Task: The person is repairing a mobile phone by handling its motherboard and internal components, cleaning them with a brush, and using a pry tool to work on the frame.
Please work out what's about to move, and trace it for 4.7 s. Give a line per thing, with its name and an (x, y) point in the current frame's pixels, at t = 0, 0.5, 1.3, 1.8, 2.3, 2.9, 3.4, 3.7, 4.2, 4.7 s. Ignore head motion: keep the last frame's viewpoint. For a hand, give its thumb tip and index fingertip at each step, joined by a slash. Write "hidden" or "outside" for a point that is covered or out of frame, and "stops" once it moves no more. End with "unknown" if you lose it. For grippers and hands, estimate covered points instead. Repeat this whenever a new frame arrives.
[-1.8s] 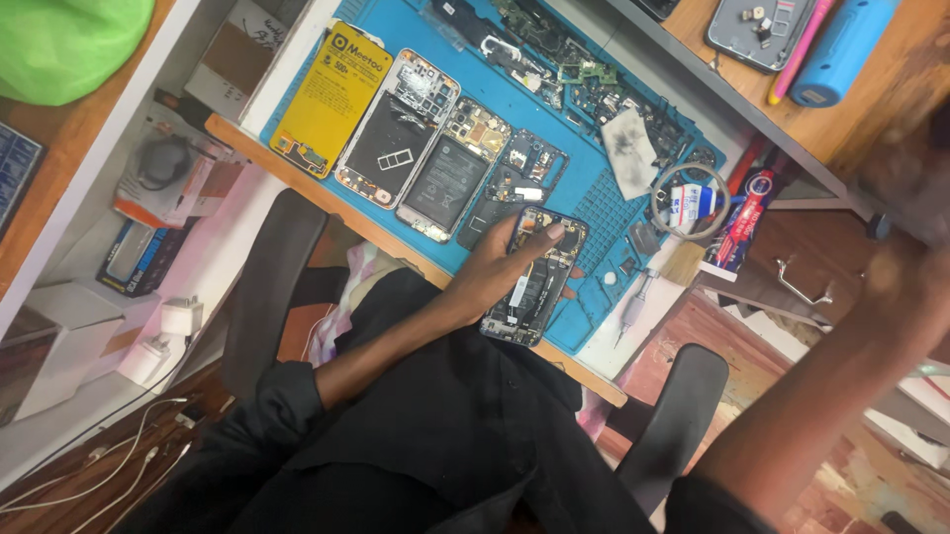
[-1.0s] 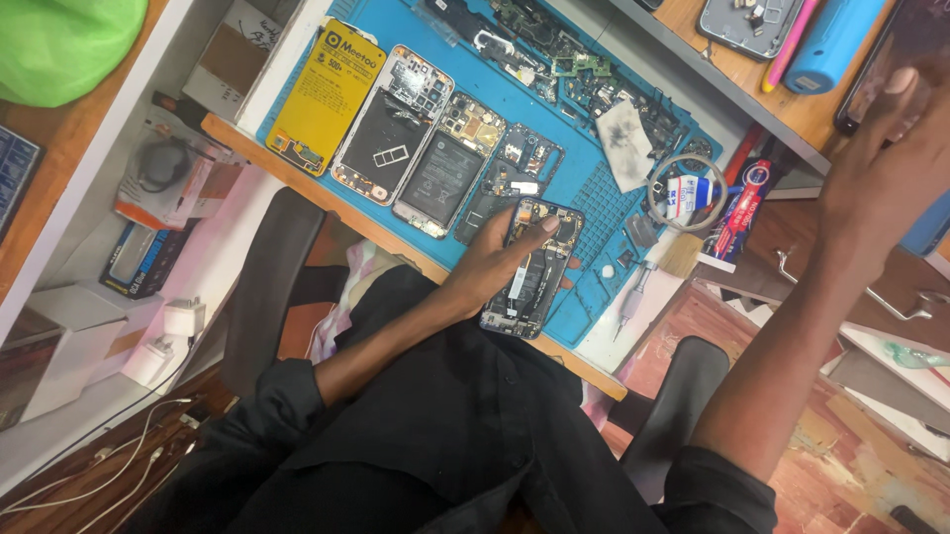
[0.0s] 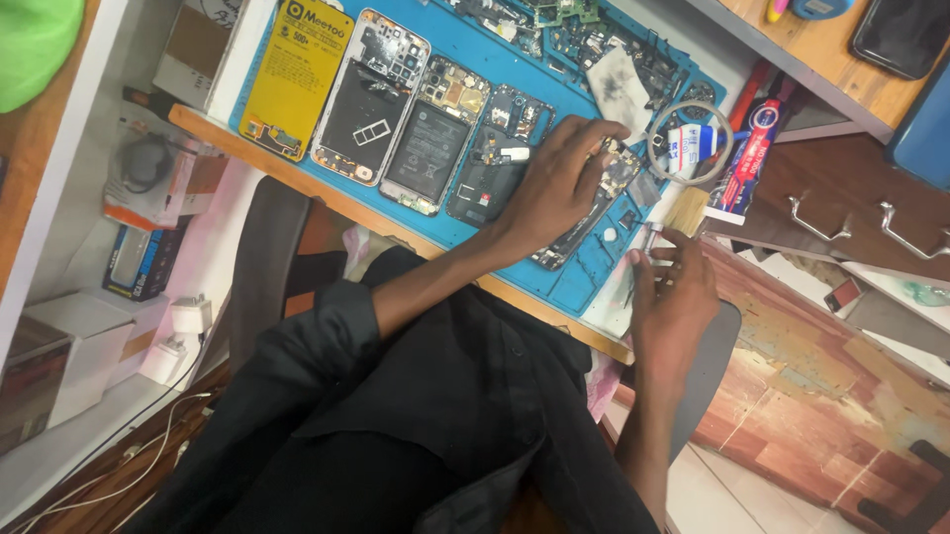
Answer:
left hand: (604, 162)/(624, 131) (568, 181)/(610, 128) (589, 197)/(603, 181) (579, 185)/(608, 163) (589, 188)/(614, 175) (621, 174)/(634, 171) (609, 175)/(623, 182) (615, 173)/(632, 181) (610, 162)/(616, 167) (598, 176)/(606, 179)
right hand: (633, 255)/(663, 231) (652, 260)/(671, 244) (630, 259)/(667, 248) (646, 246)/(675, 238) (598, 214)/(626, 193) (602, 215)/(624, 195) (604, 213)/(623, 191) (605, 213)/(625, 189) (604, 212)/(622, 191) (609, 204)/(632, 181)

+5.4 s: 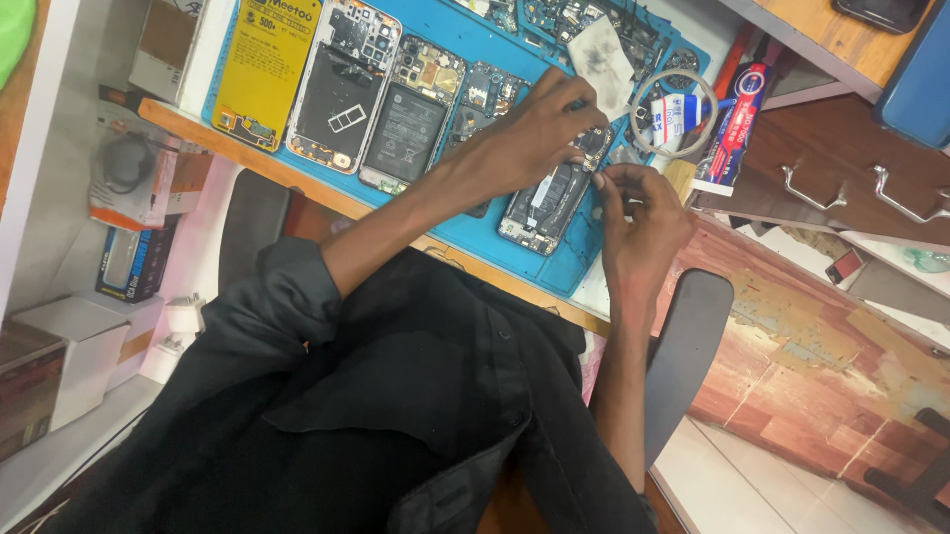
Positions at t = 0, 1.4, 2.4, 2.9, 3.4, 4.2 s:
opened blue-framed phone with exposed motherboard and battery: (554, 190) (564, 200) (561, 238) (546, 241) (530, 236) (441, 234)
left hand: (579, 160)/(602, 124) (587, 148)/(596, 112) (609, 206)/(607, 113) (599, 211)/(610, 152) (592, 207)/(596, 147) (541, 198)/(555, 136)
right hand: (601, 176)/(608, 172) (645, 166)/(622, 158) (635, 200)/(638, 160) (679, 234)/(662, 161) (642, 215)/(649, 161) (827, 169)/(796, 116)

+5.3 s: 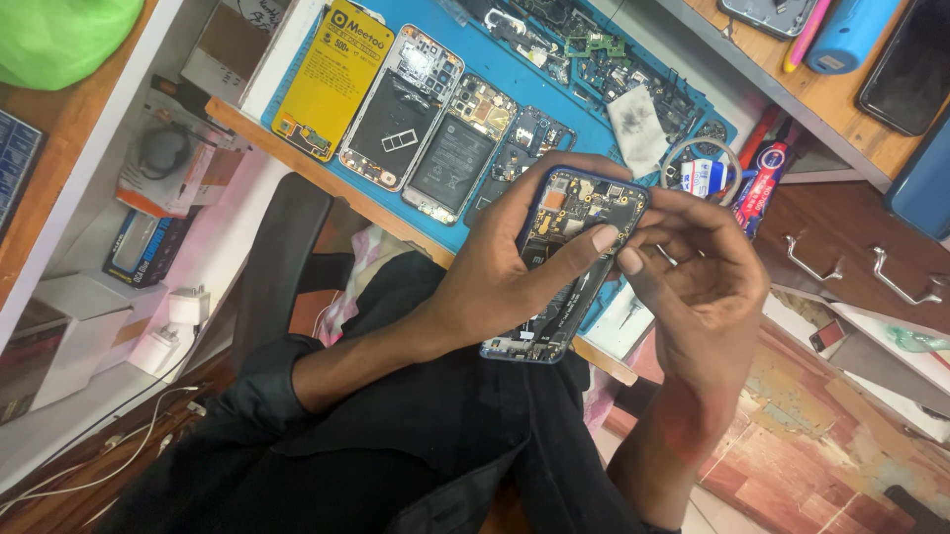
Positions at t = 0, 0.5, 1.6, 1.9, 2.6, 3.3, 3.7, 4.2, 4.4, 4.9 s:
opened blue-framed phone with exposed motherboard and battery: (567, 266) (569, 266) (580, 271) (580, 281) (579, 286) (580, 289) (587, 294) (594, 299) (594, 295) (589, 301)
left hand: (612, 239)/(611, 190) (613, 240)/(617, 193) (632, 247)/(631, 200) (637, 256)/(636, 176) (635, 254)/(618, 210) (637, 259)/(618, 215) (643, 274)/(617, 228) (645, 309)/(628, 259) (646, 304)/(628, 253) (642, 286)/(646, 225)
right hand: (625, 256)/(660, 197) (624, 249)/(662, 208) (631, 255)/(671, 201) (625, 259)/(670, 215) (627, 264)/(668, 215) (627, 268)/(663, 225) (642, 271)/(675, 236) (654, 300)/(713, 271) (646, 287)/(692, 278) (643, 289)/(681, 284)

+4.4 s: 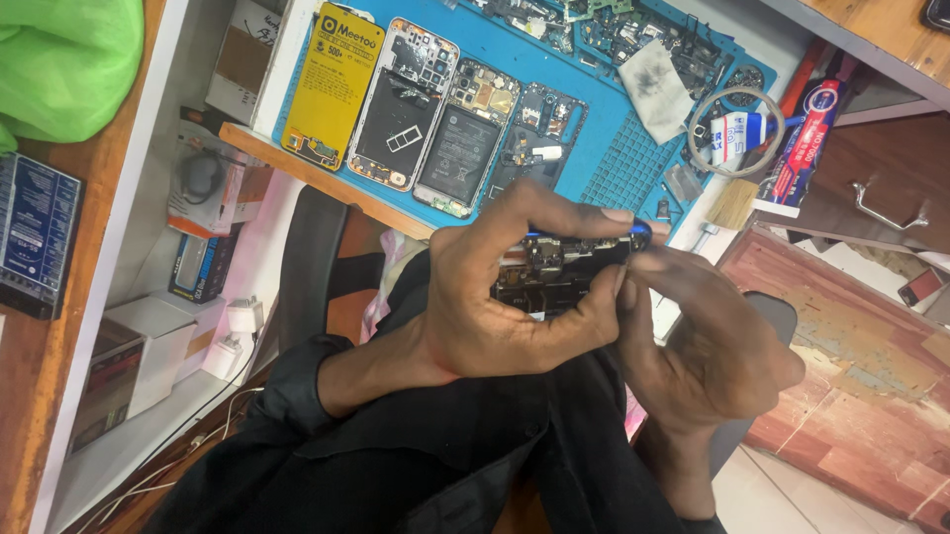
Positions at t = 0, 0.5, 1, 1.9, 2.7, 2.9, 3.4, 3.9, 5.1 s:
opened blue-framed phone with exposed motherboard and battery: (567, 277) (564, 284) (568, 287) (588, 308) (578, 307) (571, 300) (565, 300) (575, 306) (561, 277)
left hand: (618, 283)/(592, 231) (610, 264)/(606, 199) (622, 277)/(608, 210) (659, 329)/(652, 286) (652, 303)/(632, 259) (647, 295)/(616, 245) (639, 296)/(602, 245) (643, 315)/(622, 277) (591, 250)/(582, 193)
right hand: (628, 263)/(673, 249) (629, 264)/(668, 256) (636, 279)/(680, 268) (662, 293)/(675, 294) (661, 286)/(669, 289) (652, 280)/(665, 277) (644, 293)/(670, 283) (650, 300)/(659, 298) (640, 266)/(655, 259)

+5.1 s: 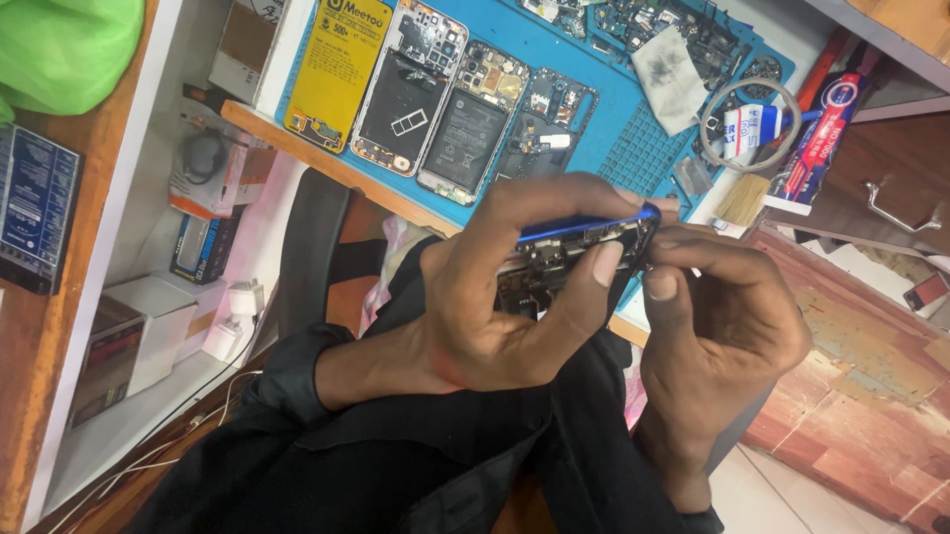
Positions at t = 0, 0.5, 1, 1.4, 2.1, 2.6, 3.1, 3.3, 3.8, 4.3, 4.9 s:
opened blue-framed phone with exposed motherboard and battery: (570, 274) (571, 266) (572, 268) (573, 268) (572, 276) (558, 276) (560, 283) (555, 292) (560, 302) (565, 289) (575, 290)
left hand: (604, 247)/(598, 188) (611, 227)/(586, 147) (620, 235)/(606, 173) (622, 239)/(613, 186) (628, 250)/(620, 189) (610, 224)/(604, 167) (613, 236)/(606, 167) (613, 244)/(609, 172) (612, 266)/(625, 182) (613, 250)/(616, 170) (626, 251)/(610, 129)
right hand: (652, 265)/(668, 259) (639, 254)/(663, 218) (628, 257)/(658, 219) (630, 256)/(660, 221) (633, 253)/(658, 235) (622, 253)/(650, 217) (645, 253)/(674, 236) (716, 235)/(723, 224) (718, 251)/(741, 266) (634, 265)/(657, 200) (727, 234)/(727, 260)

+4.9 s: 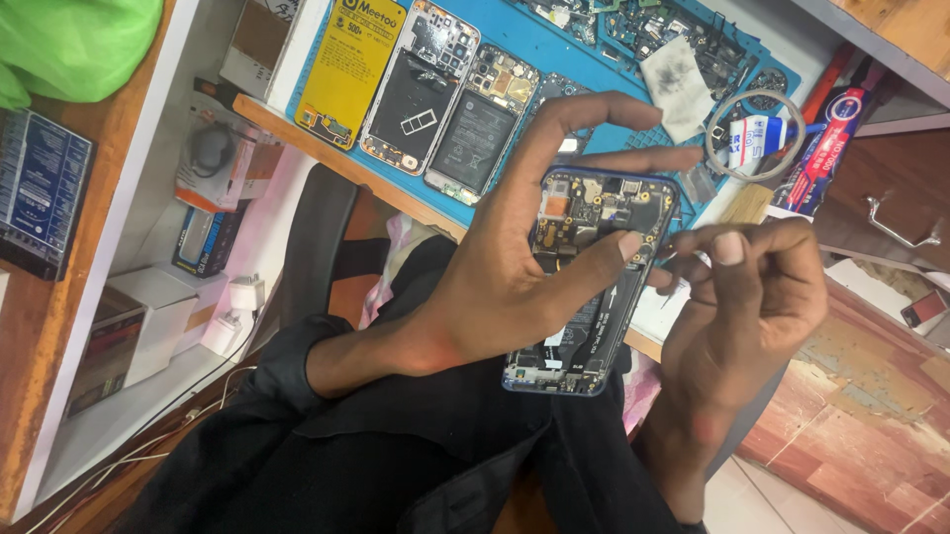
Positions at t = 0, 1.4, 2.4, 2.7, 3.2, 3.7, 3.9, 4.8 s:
opened blue-framed phone with exposed motherboard and battery: (589, 282) (602, 266) (594, 252) (598, 252) (603, 248) (622, 254) (614, 262) (627, 243)
left hand: (641, 244)/(627, 125) (613, 197)/(641, 131) (600, 218)/(600, 105) (604, 219)/(611, 114) (608, 219)/(620, 113) (586, 212)/(617, 111) (572, 224)/(614, 117) (620, 267)/(621, 147)
right hand: (735, 233)/(734, 259) (732, 228)/(749, 171) (652, 227)/(692, 155) (634, 227)/(684, 143) (637, 221)/(688, 143) (652, 227)/(707, 141) (645, 231)/(701, 149) (664, 219)/(728, 136)

